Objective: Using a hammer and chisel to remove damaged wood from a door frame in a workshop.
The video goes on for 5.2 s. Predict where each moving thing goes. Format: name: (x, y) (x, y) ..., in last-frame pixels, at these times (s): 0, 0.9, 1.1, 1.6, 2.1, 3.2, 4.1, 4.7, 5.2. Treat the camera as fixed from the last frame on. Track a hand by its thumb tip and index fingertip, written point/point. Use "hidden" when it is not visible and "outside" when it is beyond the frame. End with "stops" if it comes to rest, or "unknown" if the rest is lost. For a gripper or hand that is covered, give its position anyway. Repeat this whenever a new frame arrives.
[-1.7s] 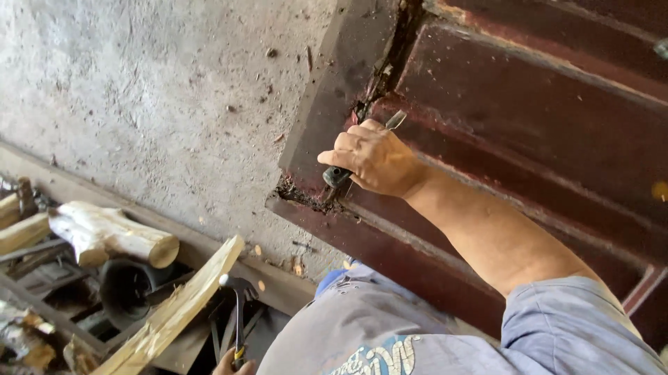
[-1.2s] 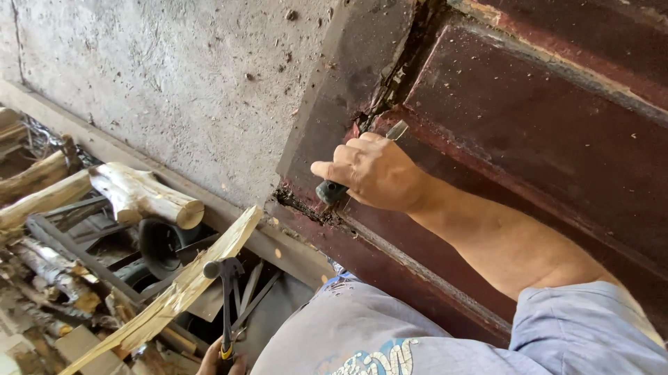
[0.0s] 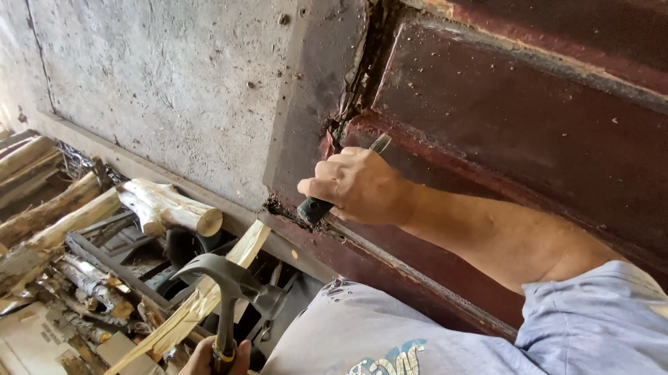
steel claw hammer with black and yellow handle: (227, 318) (264, 307) (268, 307) (269, 316) (268, 311) (272, 293) (251, 307) (274, 289) (277, 291)
black-handled chisel: (345, 179) (347, 182) (346, 181) (345, 182) (345, 179) (337, 190) (339, 174) (339, 175) (340, 181)
left hand: (249, 340)/(233, 348) (279, 291)/(276, 294) (284, 296)/(280, 293) (280, 297)/(283, 297) (290, 286)/(288, 292) (296, 299)/(286, 292) (276, 288)/(264, 302) (284, 287)/(281, 294) (290, 294)/(288, 297)
right hand: (318, 176)/(296, 185) (313, 196)/(306, 189) (317, 212)/(307, 186) (324, 218)/(306, 185) (311, 205)/(307, 186) (310, 194)/(299, 210) (304, 196)/(299, 182) (308, 199)/(300, 183) (312, 192)/(311, 199)

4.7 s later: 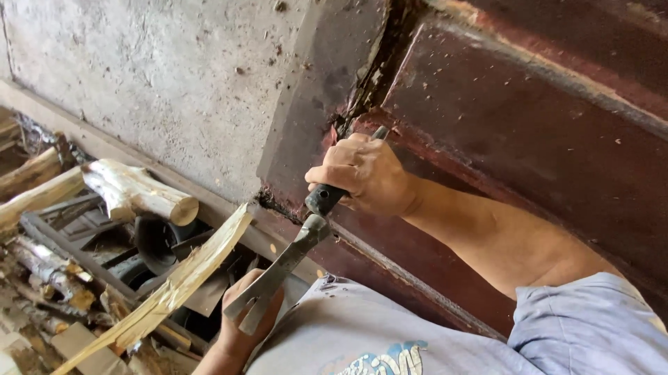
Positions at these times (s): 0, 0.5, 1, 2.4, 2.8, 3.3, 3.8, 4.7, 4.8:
steel claw hammer with black and yellow handle: (266, 285) (268, 287) (270, 288) (264, 289) (266, 287) (262, 283) (251, 287) (237, 285) (238, 285)
black-handled chisel: (350, 170) (347, 177) (348, 175) (343, 176) (400, 113) (401, 103) (397, 99) (392, 121) (383, 116)
left hand: (277, 283)/(273, 290) (282, 291)/(279, 294) (283, 295)/(279, 299) (274, 297)/(265, 302) (273, 303)/(267, 294) (267, 305)/(264, 307) (261, 307)/(257, 306) (249, 303)/(239, 317) (250, 304)/(239, 319)
right hand: (317, 193)/(307, 176) (316, 186)/(315, 193) (325, 184)/(327, 198) (312, 178)/(303, 184) (350, 131)/(355, 101) (377, 101)/(381, 92) (373, 99)/(392, 110) (378, 123)/(395, 135) (368, 125)/(377, 121)

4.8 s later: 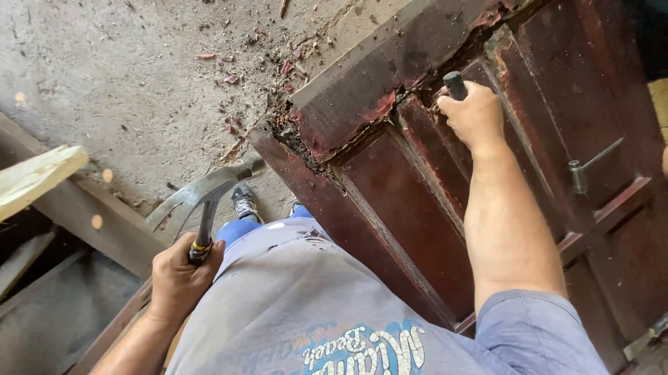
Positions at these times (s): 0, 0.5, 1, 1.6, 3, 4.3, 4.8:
steel claw hammer with black and yellow handle: (207, 220) (208, 228) (208, 236) (212, 238) (209, 258) (216, 263) (220, 253)
black-handled chisel: (459, 99) (454, 107) (454, 117) (461, 112) (453, 103) (469, 130) (466, 132)
left hand: (219, 245)/(197, 263) (220, 251)/(200, 268) (220, 258)/(198, 277) (223, 264)/(203, 279) (223, 286)/(191, 302) (227, 292)/(203, 307) (227, 285)/(201, 299)
right hand: (446, 100)/(444, 101) (441, 110)/(435, 105) (439, 111)/(436, 111) (432, 99)/(443, 107) (426, 78)/(435, 73) (419, 116)/(465, 124) (451, 139)/(436, 123)

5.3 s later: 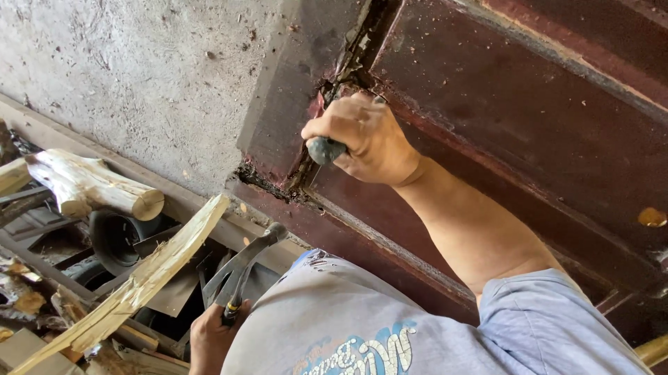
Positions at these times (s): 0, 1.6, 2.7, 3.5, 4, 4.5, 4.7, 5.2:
steel claw hammer with black and yellow handle: (239, 283) (260, 260) (265, 229) (241, 258) (230, 250) (230, 239) (230, 241) (256, 238)
black-handled chisel: (349, 129) (349, 140) (362, 145) (368, 149) (365, 144) (366, 145) (369, 143) (362, 154)
left hand: (248, 308)/(229, 322) (255, 266)/(264, 264) (256, 251)/(258, 232) (259, 270)/(254, 268) (256, 262)/(248, 269) (258, 252)/(250, 256) (256, 255)/(247, 247) (262, 267)/(262, 262)
right hand: (314, 142)/(308, 135) (317, 153)/(310, 144) (326, 162)/(322, 157) (335, 160)/(326, 157) (340, 169)/(326, 149) (332, 155)/(329, 145) (345, 173)/(331, 151) (319, 179)/(337, 175)

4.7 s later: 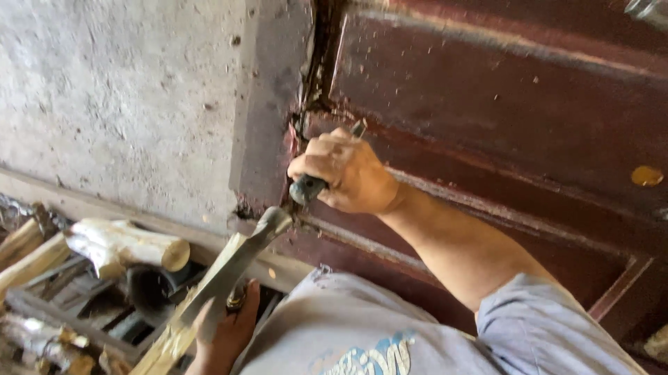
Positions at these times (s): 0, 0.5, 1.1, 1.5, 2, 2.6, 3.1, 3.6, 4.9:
steel claw hammer with black and yellow handle: (230, 277) (257, 270) (248, 294) (262, 271) (259, 286) (266, 278) (248, 307) (249, 305) (262, 264)
black-handled chisel: (330, 161) (330, 173) (336, 175) (343, 171) (348, 171) (343, 187) (344, 180) (340, 187) (350, 167)
left hand: (256, 287)/(247, 280) (267, 297)/(265, 292) (264, 303)/(265, 304) (263, 293)/(256, 290) (264, 295)/(267, 287) (268, 304)/(256, 288) (260, 304)/(257, 308) (256, 313)/(255, 298) (258, 288)/(265, 277)
right hand: (310, 194)/(298, 176) (294, 203)/(312, 196) (322, 208)/(301, 186) (317, 203)/(304, 186) (320, 190)/(312, 190) (310, 208)/(313, 206) (319, 199)/(309, 195) (307, 213)/(303, 206) (324, 183)/(311, 185)

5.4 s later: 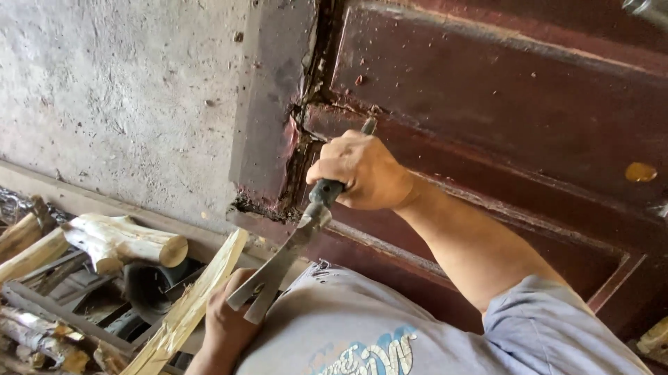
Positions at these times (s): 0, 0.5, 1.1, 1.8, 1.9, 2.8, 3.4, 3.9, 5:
steel claw hammer with black and yellow handle: (270, 271) (258, 279) (266, 253) (280, 261) (274, 264) (260, 255) (267, 248) (264, 259) (258, 267)
black-handled chisel: (345, 161) (350, 167) (350, 155) (349, 163) (348, 163) (332, 151) (337, 165) (340, 165) (348, 161)
left hand: (262, 283)/(266, 281) (260, 287)/(260, 287) (257, 284)/(260, 266) (272, 281)/(263, 276) (263, 289)/(264, 277) (259, 276)/(259, 270) (270, 280)/(258, 272) (267, 284)/(264, 273) (255, 273)/(257, 280)
right hand: (318, 171)/(315, 179) (321, 194)/(317, 189) (326, 172)/(317, 176) (322, 180)/(320, 184) (321, 193)/(317, 184) (310, 165)/(299, 166) (310, 192)/(333, 199) (309, 194)/(311, 185) (322, 175)/(312, 173)

